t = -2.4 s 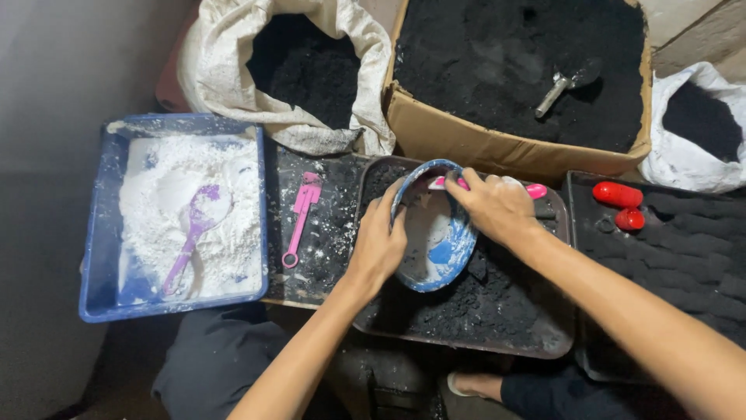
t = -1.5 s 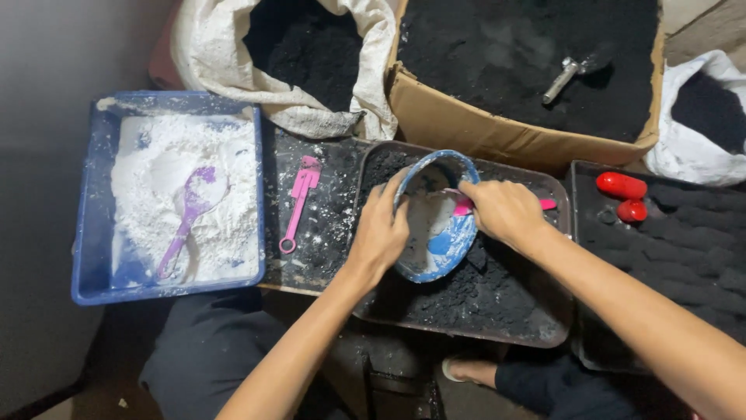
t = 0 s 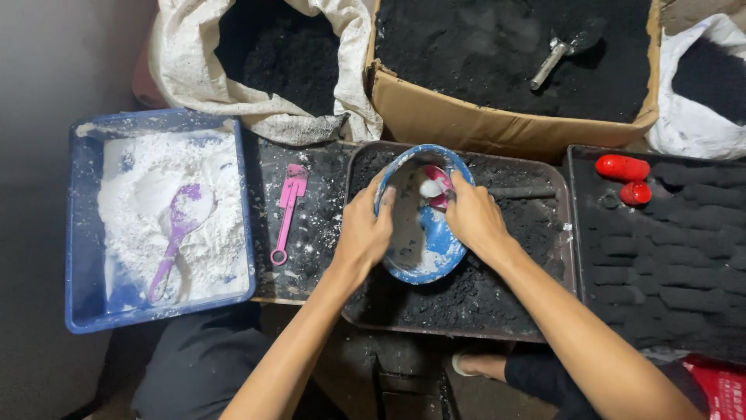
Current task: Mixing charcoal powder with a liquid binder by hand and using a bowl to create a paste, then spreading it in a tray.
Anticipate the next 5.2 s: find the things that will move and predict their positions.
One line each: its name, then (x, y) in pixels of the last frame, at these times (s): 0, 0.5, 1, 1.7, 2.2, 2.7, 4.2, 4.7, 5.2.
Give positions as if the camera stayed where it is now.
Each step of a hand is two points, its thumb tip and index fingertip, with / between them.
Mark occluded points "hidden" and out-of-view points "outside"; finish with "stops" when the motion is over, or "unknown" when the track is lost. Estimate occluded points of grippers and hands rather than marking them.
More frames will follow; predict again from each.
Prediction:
round blue plastic bowl: (423, 213) (422, 216) (415, 217) (418, 214) (420, 215) (419, 218) (430, 216) (446, 214) (438, 213)
bright pink plastic spoon: (445, 192) (439, 193) (418, 198) (437, 204) (438, 187) (434, 193) (425, 222) (459, 208) (444, 206)
left hand: (390, 187)/(392, 168) (383, 190)/(386, 169) (369, 189)/(379, 168) (379, 184)/(379, 163) (386, 188)/(390, 167) (379, 189)/(387, 171) (389, 191)/(394, 171) (415, 190)/(415, 168) (400, 193)/(405, 173)
right hand: (449, 205)/(449, 182) (432, 202)/(430, 186) (416, 201)/(405, 179) (447, 209)/(425, 194) (439, 191)/(426, 181) (436, 201)/(410, 185) (429, 233)/(416, 212) (466, 213)/(452, 204) (451, 213)/(433, 193)

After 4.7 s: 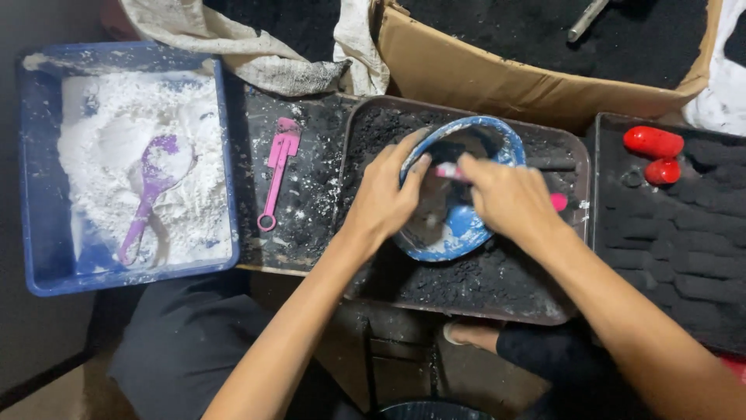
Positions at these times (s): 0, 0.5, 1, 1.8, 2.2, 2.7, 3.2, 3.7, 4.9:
round blue plastic bowl: (459, 187) (452, 186) (454, 188) (455, 192) (460, 197) (474, 200) (479, 197) (481, 197) (404, 121)
bright pink plastic spoon: (472, 178) (454, 176) (450, 213) (479, 188) (474, 212) (499, 215) (489, 229) (480, 234) (550, 234)
lump of white binder paste: hidden hidden hidden hidden hidden (470, 217) (464, 230) (452, 241) (512, 225)
left hand: (425, 156)/(426, 129) (407, 158)/(414, 135) (404, 160)/(410, 139) (411, 173)/(417, 145) (416, 180)/(424, 149) (430, 192)/(450, 152) (441, 190)/(449, 150) (444, 189)/(454, 153) (366, 113)/(348, 64)
right hand: (479, 185)/(464, 174) (461, 184)/(443, 160) (464, 216)/(433, 201) (486, 194)/(467, 174) (483, 217)/(462, 202) (497, 211)/(487, 207) (483, 231)/(480, 221) (465, 236)/(468, 241) (533, 235)/(523, 228)

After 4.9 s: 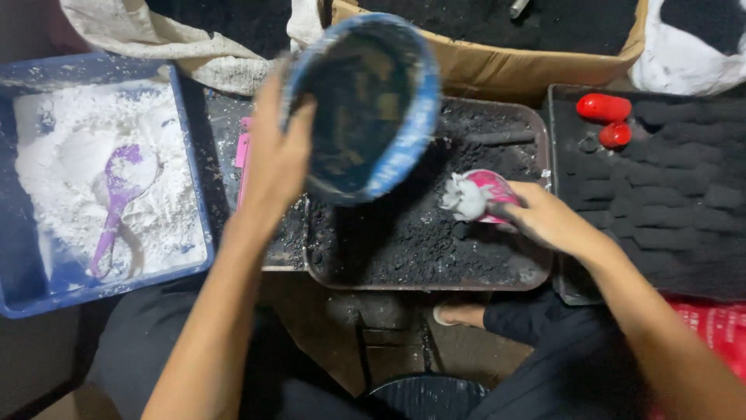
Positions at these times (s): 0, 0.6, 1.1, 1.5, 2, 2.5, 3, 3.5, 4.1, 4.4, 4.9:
round blue plastic bowl: (359, 108) (275, 102) (269, 119) (277, 118) (291, 85) (275, 118) (249, 126) stops
bright pink plastic spoon: (508, 203) (542, 180) (539, 190) (540, 186) (453, 150) (345, 151) (333, 149) (337, 142) (296, 96) (245, 114) (211, 124)
lump of white binder paste: (466, 196) (492, 189) (477, 198) (385, 239) (385, 239) (385, 239) (397, 231) (427, 223) (431, 223) (425, 214) (419, 205)
left hand: (309, 98)/(290, 55) (219, 87)/(170, 23) (207, 101)/(165, 49) (221, 94)/(181, 48) (183, 66)/(193, 56) (199, 102)/(172, 83) (256, 103)/(216, 52) (368, 192)/(385, 171) (321, 124)/(318, 90) (260, 135)/(261, 96) (211, 110)/(153, 51)
right hand: (491, 205)/(484, 201) (539, 188)/(543, 180) (528, 196)/(523, 162) (516, 189)/(532, 177) (455, 157)/(462, 146) (398, 151)/(405, 133) (406, 251)/(408, 220) (429, 243)/(434, 207) (433, 239)/(441, 207) (427, 220)/(427, 198) (407, 204)/(418, 199)

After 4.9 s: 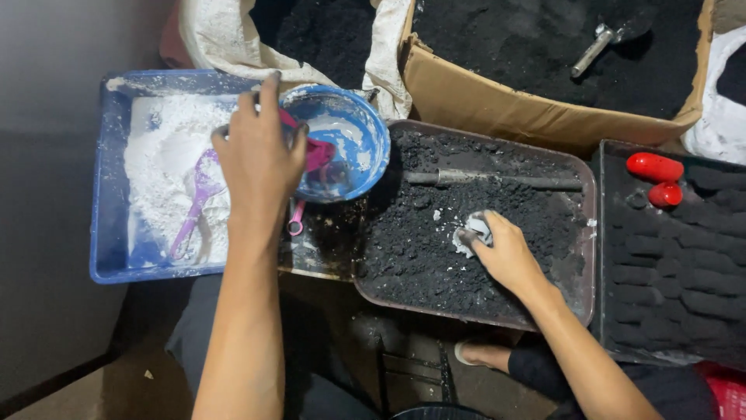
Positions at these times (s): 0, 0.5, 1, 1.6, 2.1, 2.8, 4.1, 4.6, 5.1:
bright pink plastic spoon: (301, 139) (303, 164) stops
lump of white binder paste: (472, 234) (473, 234) (475, 233) (484, 227) (477, 224) (488, 224) (484, 233) (492, 230) (500, 229)
left hand: (308, 127)/(275, 75) (321, 95)/(301, 38) (455, 229)/(467, 217) (455, 232)/(458, 231) (461, 229)/(459, 229) (447, 219)/(451, 218) (470, 243)/(471, 229) (475, 227)/(458, 238) (466, 237)/(462, 226)
right hand: (459, 232)/(469, 229) (483, 233)/(483, 228) (506, 214)/(505, 216) (508, 230)/(509, 211) (496, 219)/(496, 216) (478, 259)/(482, 231) (485, 238)/(485, 219) (496, 241)/(494, 245) (525, 259)/(527, 231)

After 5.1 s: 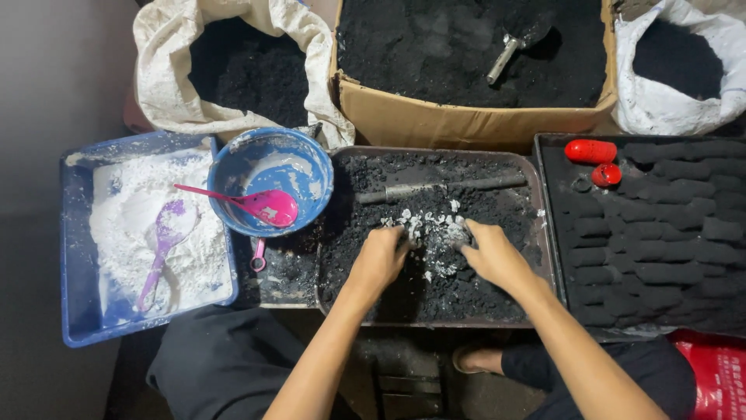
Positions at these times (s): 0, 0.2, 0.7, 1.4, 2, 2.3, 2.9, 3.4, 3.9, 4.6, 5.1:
lump of white binder paste: (434, 233) (430, 230) (437, 232) (434, 231) (436, 232) (433, 232) (426, 223) (419, 226) (419, 224) (439, 234) (427, 230)
left hand: (409, 246)/(407, 236) (403, 244)/(400, 244) (408, 240)/(408, 222) (416, 235)/(407, 220) (402, 238)/(409, 213) (409, 234)/(412, 214) (401, 247)/(405, 235) (404, 246)/(401, 234) (405, 247)/(401, 237) (413, 249)/(412, 237) (404, 249)/(403, 236)
right hand: (463, 258)/(464, 232) (461, 250)/(461, 239) (460, 244)/(464, 225) (445, 250)/(446, 233) (474, 238)/(472, 223) (451, 244)/(448, 226) (424, 264)/(427, 233) (424, 252)/(421, 232) (427, 232)/(426, 226) (463, 233)/(463, 218) (435, 251)/(439, 217)

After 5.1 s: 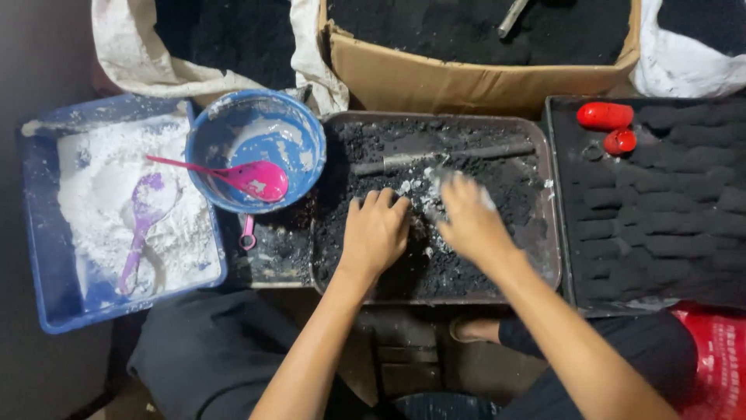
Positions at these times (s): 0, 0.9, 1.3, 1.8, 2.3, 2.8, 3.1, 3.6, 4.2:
left hand: (404, 223)/(403, 209) (405, 227)/(406, 210) (390, 219)/(396, 205) (396, 216)/(400, 216) (401, 216)/(397, 219) (397, 219)/(397, 217) (396, 220)/(390, 219) (398, 228)/(403, 211) (402, 228)/(409, 210)
right hand: (437, 225)/(442, 189) (441, 201)/(439, 185) (454, 210)/(458, 187) (456, 207)/(463, 209) (463, 224)/(461, 201) (462, 225)/(457, 198) (464, 234)/(462, 217) (458, 261)/(452, 243) (463, 215)/(461, 202)

